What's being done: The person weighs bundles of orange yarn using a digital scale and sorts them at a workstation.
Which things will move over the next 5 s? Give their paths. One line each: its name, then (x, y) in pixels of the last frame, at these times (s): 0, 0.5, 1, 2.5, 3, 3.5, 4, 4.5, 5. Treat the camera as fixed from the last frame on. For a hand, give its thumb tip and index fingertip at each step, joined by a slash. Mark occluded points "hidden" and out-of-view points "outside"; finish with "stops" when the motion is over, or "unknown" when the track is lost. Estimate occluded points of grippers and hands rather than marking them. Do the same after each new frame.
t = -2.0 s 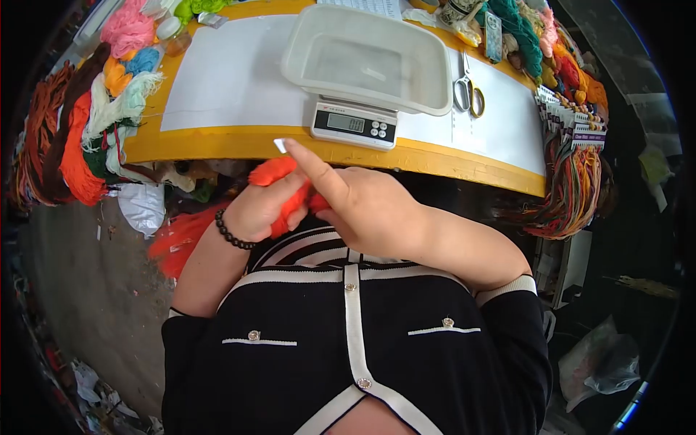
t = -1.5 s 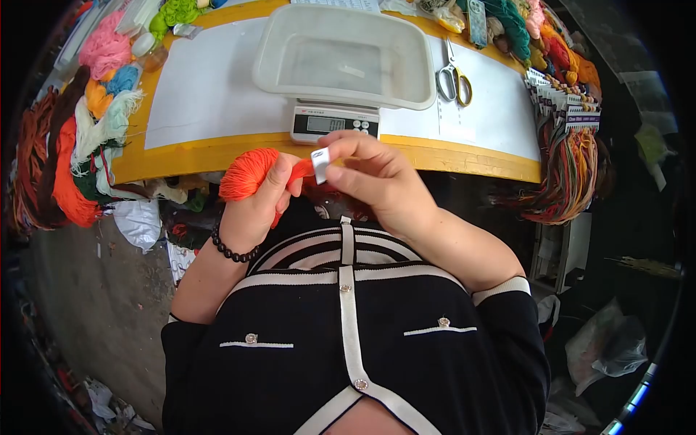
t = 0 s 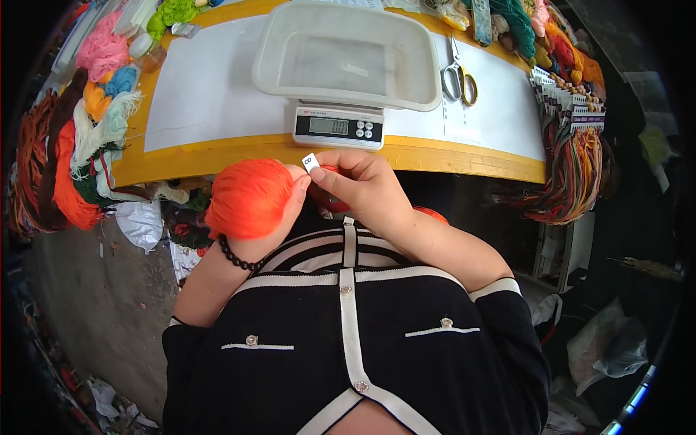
large orange yarn hank: (250, 198) (248, 189) (258, 181) (214, 211) (206, 202) (158, 229) (155, 238) (193, 232) (200, 226)
small orange yarn bundle: (332, 200) (311, 181) (313, 198) hidden hidden hidden hidden hidden hidden
small orange yarn bundle: hidden hidden hidden hidden hidden (339, 200) (472, 193) (446, 58) (341, 51)
white number sticker: (311, 163) (311, 173) (307, 182) hidden hidden hidden hidden hidden hidden
left hand: (310, 178)/(301, 186) (297, 179)/(301, 189) (294, 180)/(300, 191) (215, 199)/(231, 162) (215, 187)/(225, 176) (102, 217)/(98, 208) (88, 241)/(90, 230) (147, 203)/(157, 201) (184, 204)/(194, 205)
right hand: (320, 169)/(313, 169) (318, 179)/(316, 171) (319, 179)/(316, 175) (233, 206)/(226, 198) (239, 180)/(231, 181) (402, 203)/(406, 202) (553, 165)/(545, 167) unknown

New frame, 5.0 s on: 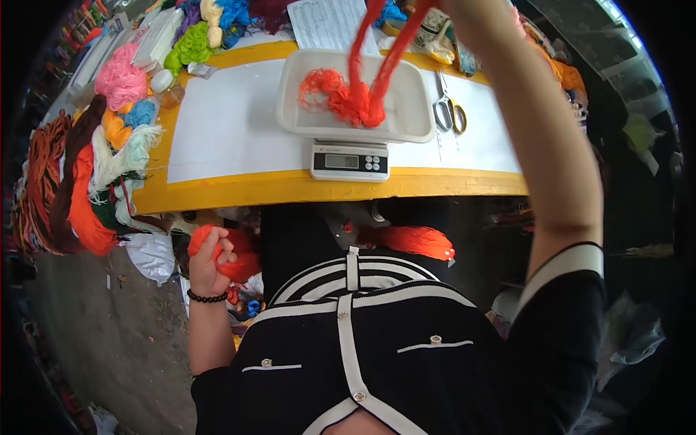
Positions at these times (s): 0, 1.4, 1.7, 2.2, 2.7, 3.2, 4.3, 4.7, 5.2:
large orange yarn hank: (226, 252) (273, 223) (248, 241) (225, 266) (238, 259) (255, 252) (259, 252) (254, 248) (247, 240)
small orange yarn bundle: (353, 96) (346, 107) (346, 107) (346, 107) (346, 107) (346, 107) (346, 107) (340, 102) (488, 252)
thin wisp of orange yarn: hidden hidden (330, 197) (467, 143) hidden hidden hidden hidden hidden
left hand: (211, 232)/(220, 233) (289, 217)/(297, 199) (213, 234)/(215, 218) (188, 254)/(191, 248) unknown
right hand: outside (308, 203)/(304, 212) (400, 152)/(386, 163) unknown

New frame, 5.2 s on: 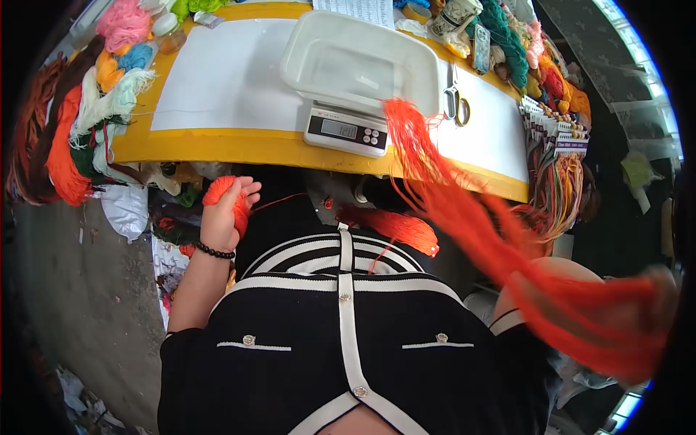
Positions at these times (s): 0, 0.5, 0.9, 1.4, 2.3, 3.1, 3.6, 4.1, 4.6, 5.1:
large orange yarn hank: (226, 200) (245, 199) (234, 208) (257, 196) (274, 186) (280, 184) (265, 183) (276, 185) (266, 203) (210, 203)
small orange yarn bundle: (495, 245) (284, 179) (320, 165) (322, 173) (327, 187) (323, 207) (314, 201) (334, 190) (385, 210) (398, 231)
white number sticker: hidden (272, 145) (308, 130) (263, 173) (327, 172) (325, 177) (322, 177) (326, 187) (327, 206) (428, 242)
left hand: (237, 183)/(246, 182) (271, 197)/(280, 168) (235, 199)/(252, 171) (289, 188)/(309, 188) (321, 184)/(322, 188) (308, 181)/(312, 193) (309, 183)/(311, 190) (312, 189)/(316, 195) (293, 201)/(300, 204) (177, 169)/(188, 152)

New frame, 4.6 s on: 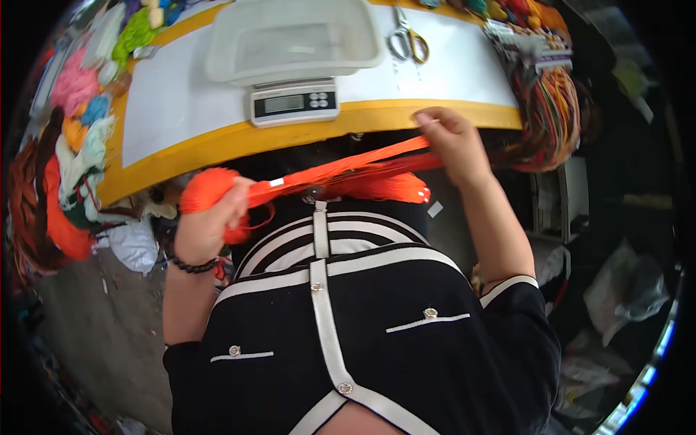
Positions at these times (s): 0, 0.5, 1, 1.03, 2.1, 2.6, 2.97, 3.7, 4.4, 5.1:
large orange yarn hank: (215, 198) (186, 214) (192, 208) (189, 206) (177, 197) (182, 199) (188, 199) (157, 251) (162, 234) (136, 275)
small orange yarn bundle: (353, 171) (392, 190) hidden hidden hidden hidden hidden hidden hidden hidden
small orange yarn bundle: hidden hidden hidden hidden hidden hidden hidden (284, 172) (387, 148) (455, 139)
white number sticker: (276, 183) (423, 194) hidden hidden hidden hidden hidden hidden hidden hidden
left hand: (239, 188)/(249, 189) (146, 194)/(154, 175) (166, 183)/(200, 150) (170, 182)/(199, 151) (190, 178)/(199, 169) (178, 186)/(190, 170) (194, 180)/(207, 173) (95, 242)/(92, 249) (92, 245)/(88, 246) (92, 268)/(94, 264)
right hand: (422, 121)/(417, 123) (485, 172)/(488, 173) (205, 194)/(198, 190) (201, 196)/(195, 194) (207, 175)/(207, 180) (210, 164)/(202, 167) (217, 179)/(214, 184) (370, 123)/(378, 145) (520, 113)/(516, 117) (530, 88)/(527, 96)

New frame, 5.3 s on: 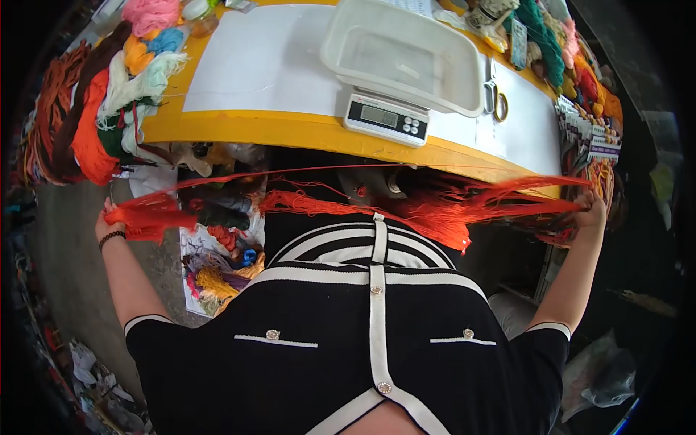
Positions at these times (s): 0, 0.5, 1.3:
large orange yarn hank: (150, 217) (163, 216) (301, 190)
small orange yarn bundle: (511, 198) (510, 203) (554, 204)
left hand: (102, 212)/(104, 204) (91, 225)/(92, 217) (359, 187)/(369, 194)
right hand: (595, 186)/(592, 186) (607, 199)/(606, 193) (672, 219)/(668, 221)

